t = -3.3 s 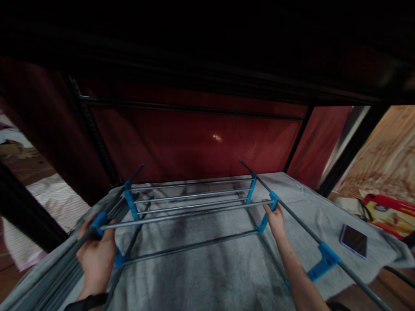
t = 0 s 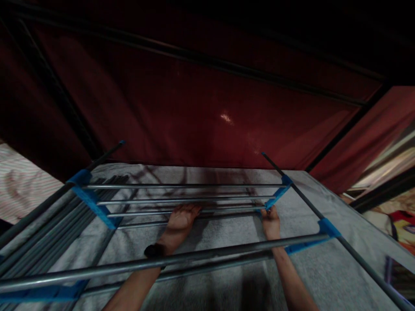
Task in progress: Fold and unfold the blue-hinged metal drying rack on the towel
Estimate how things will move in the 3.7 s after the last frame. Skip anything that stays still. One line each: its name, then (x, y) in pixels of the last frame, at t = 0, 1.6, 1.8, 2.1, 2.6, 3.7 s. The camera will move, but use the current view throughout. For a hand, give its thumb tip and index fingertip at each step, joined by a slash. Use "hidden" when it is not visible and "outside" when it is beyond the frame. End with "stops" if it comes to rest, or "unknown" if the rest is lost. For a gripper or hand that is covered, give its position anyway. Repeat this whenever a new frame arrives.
left hand: (195, 214)/(201, 210) (159, 236)/(173, 223) (153, 232)/(166, 223) (154, 229)/(165, 227) (114, 238)/(118, 233) (116, 232)/(121, 229)
right hand: (262, 209)/(266, 211) (258, 218)/(260, 216) unknown

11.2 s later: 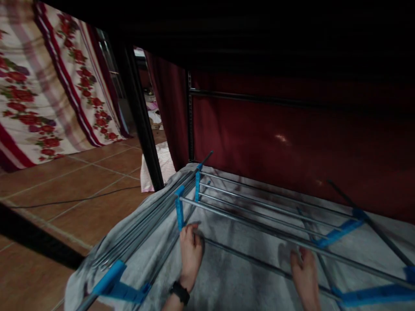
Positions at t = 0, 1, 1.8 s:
left hand: (194, 236)/(199, 228) (179, 237)/(183, 232) (182, 235)/(185, 234)
right hand: (291, 251)/(293, 244) (254, 265)/(246, 260) (255, 265)/(246, 259)

